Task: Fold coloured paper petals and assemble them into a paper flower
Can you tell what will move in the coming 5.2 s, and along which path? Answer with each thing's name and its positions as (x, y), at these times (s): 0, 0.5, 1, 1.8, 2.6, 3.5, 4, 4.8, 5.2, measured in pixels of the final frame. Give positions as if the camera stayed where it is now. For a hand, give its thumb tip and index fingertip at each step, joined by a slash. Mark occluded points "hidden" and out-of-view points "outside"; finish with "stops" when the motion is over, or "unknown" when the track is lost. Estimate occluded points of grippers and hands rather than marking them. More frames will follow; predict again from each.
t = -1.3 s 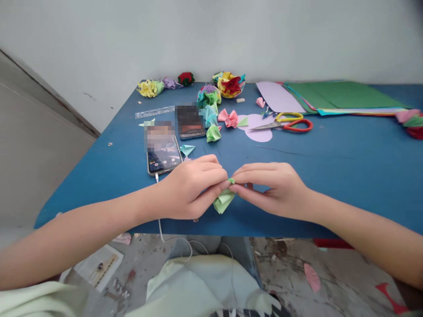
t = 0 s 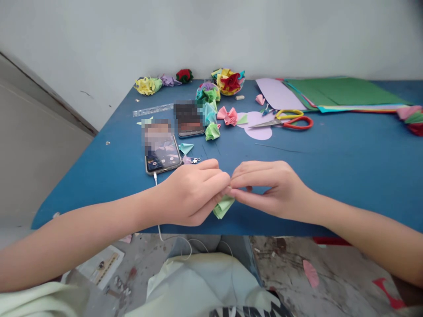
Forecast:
light green folded paper flower piece: (223, 205) (224, 203) (225, 198) (223, 196) (227, 176) (229, 171) (233, 164) (220, 169) (224, 172)
left hand: (227, 194)/(219, 199) (225, 193)/(217, 198) (225, 192)/(214, 195) (225, 187)/(212, 191) (223, 192)/(215, 196) (223, 191)/(216, 194) (210, 157)/(211, 157) (229, 162)/(228, 157) (235, 174)/(235, 165)
right hand: (234, 195)/(230, 198) (235, 192)/(231, 197) (230, 189)/(226, 192) (234, 189)/(230, 190) (233, 187)/(230, 190) (232, 186)/(231, 188) (243, 176)/(242, 175) (239, 173)/(234, 164) (239, 172)/(236, 167)

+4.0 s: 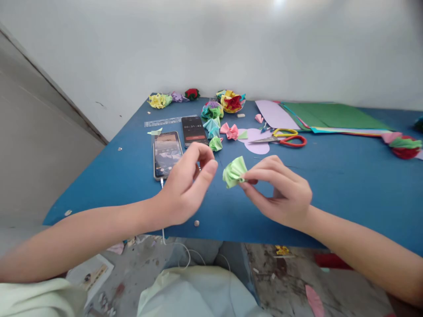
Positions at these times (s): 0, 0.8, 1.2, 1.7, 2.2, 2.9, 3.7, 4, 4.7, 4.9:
light green folded paper flower piece: (235, 173) (223, 177) (226, 180) (224, 183) (223, 197) (226, 199) (227, 208) stops
left hand: (216, 165)/(216, 166) (231, 170)/(230, 167) (236, 181)/(237, 174) (232, 179)/(230, 164) (224, 186)/(224, 189) (227, 188)/(222, 192) (228, 193)/(226, 197) (226, 194)/(224, 201) stops
right hand: (243, 184)/(242, 182) (239, 181)/(235, 173) (239, 181)/(237, 176) (235, 183)/(232, 178) (231, 196)/(232, 193) (234, 191)/(234, 198) (237, 198)/(232, 203) (235, 199)/(232, 206) (231, 198)/(227, 201) (232, 199)/(226, 202)

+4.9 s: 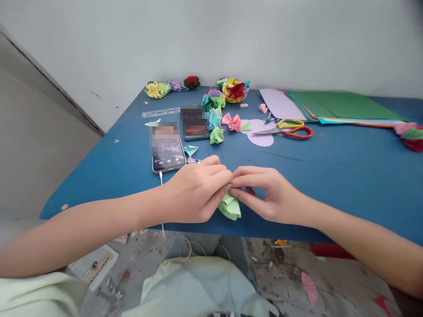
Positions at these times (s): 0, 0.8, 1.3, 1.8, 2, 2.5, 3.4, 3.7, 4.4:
light green folded paper flower piece: (229, 205) (227, 206) (228, 204) (229, 202) (229, 203) (230, 203) (228, 192) (237, 172) (229, 175)
left hand: (228, 189)/(224, 193) (229, 186)/(216, 190) (227, 187)/(221, 193) (229, 186)/(221, 192) (229, 187)/(224, 192) (226, 191)/(224, 196) (230, 189)/(228, 193) (223, 156)/(229, 154) (240, 191)/(246, 171)
right hand: (234, 193)/(228, 197) (237, 194)/(239, 201) (237, 193)/(232, 193) (236, 189)/(233, 190) (235, 190)/(232, 189) (235, 191)/(231, 192) (236, 189)/(231, 188) (249, 183)/(246, 178) (244, 178)/(245, 172)

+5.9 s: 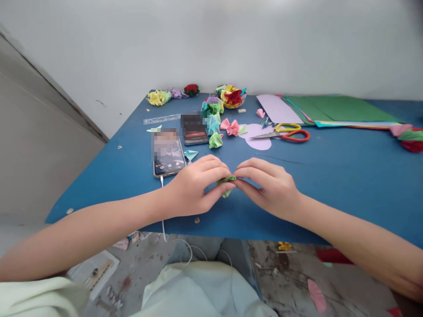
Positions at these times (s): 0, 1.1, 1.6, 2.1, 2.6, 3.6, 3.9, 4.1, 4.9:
light green folded paper flower piece: (228, 183) (226, 192) (225, 197) (227, 208) (228, 212) (226, 215) (226, 209) stops
left hand: (232, 187)/(235, 184) (226, 184)/(225, 190) (225, 187)/(226, 191) (232, 189)/(220, 203) (232, 195)/(221, 204) (226, 199)/(216, 205) (227, 192)/(222, 196) (227, 192)/(220, 198) (225, 189)/(217, 196)
right hand: (237, 183)/(234, 179) (237, 186)/(231, 188) (238, 192)/(228, 189) (235, 194)/(238, 202) (236, 201)/(241, 206) (237, 203)/(234, 208) (236, 198)/(234, 201) (236, 198)/(233, 199) (236, 197)/(237, 201)

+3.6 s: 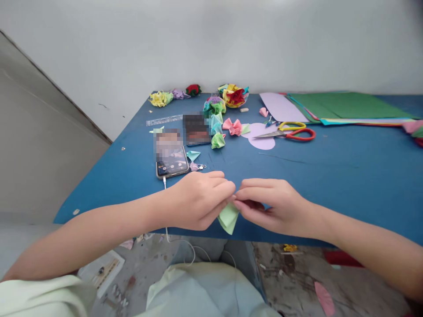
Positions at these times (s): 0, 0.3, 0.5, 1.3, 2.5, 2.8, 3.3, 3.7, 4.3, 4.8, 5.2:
light green folded paper flower piece: (229, 217) (229, 210) (230, 209) (229, 208) (226, 209) (226, 214) (228, 205) (226, 212) (230, 216) (231, 211) (231, 210)
left hand: (229, 200)/(219, 206) (229, 193)/(225, 197) (229, 193)/(223, 200) (227, 190)/(220, 197) (222, 196)/(219, 202) (228, 195)/(217, 201) (227, 189)/(218, 198) (222, 196)/(221, 202) (230, 199)/(218, 207) (229, 196)/(218, 203) (227, 196)/(220, 204)
right hand: (240, 205)/(237, 210) (239, 199)/(237, 202) (239, 199)/(236, 200) (239, 198)/(240, 202) (235, 202)/(235, 206) (236, 202)/(236, 208) (237, 198)/(234, 198) (235, 202)/(236, 206) (239, 206)/(238, 207) (240, 202)/(237, 204) (239, 202)/(240, 204)

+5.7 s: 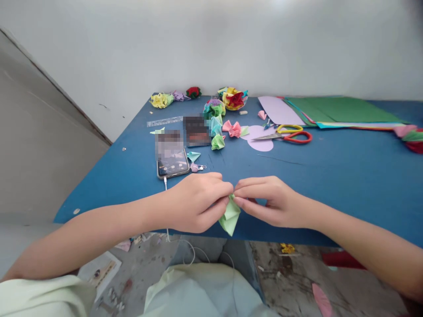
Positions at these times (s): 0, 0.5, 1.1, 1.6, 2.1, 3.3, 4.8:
light green folded paper flower piece: (230, 216) (232, 211) (233, 208) (236, 205) (239, 205) (233, 213) (232, 214)
right hand: (240, 203)/(237, 209) (241, 198)/(233, 199) (241, 199)/(233, 197) (242, 197)/(236, 194) (243, 194)/(238, 193) (242, 198)/(236, 201) (239, 200)/(236, 201)

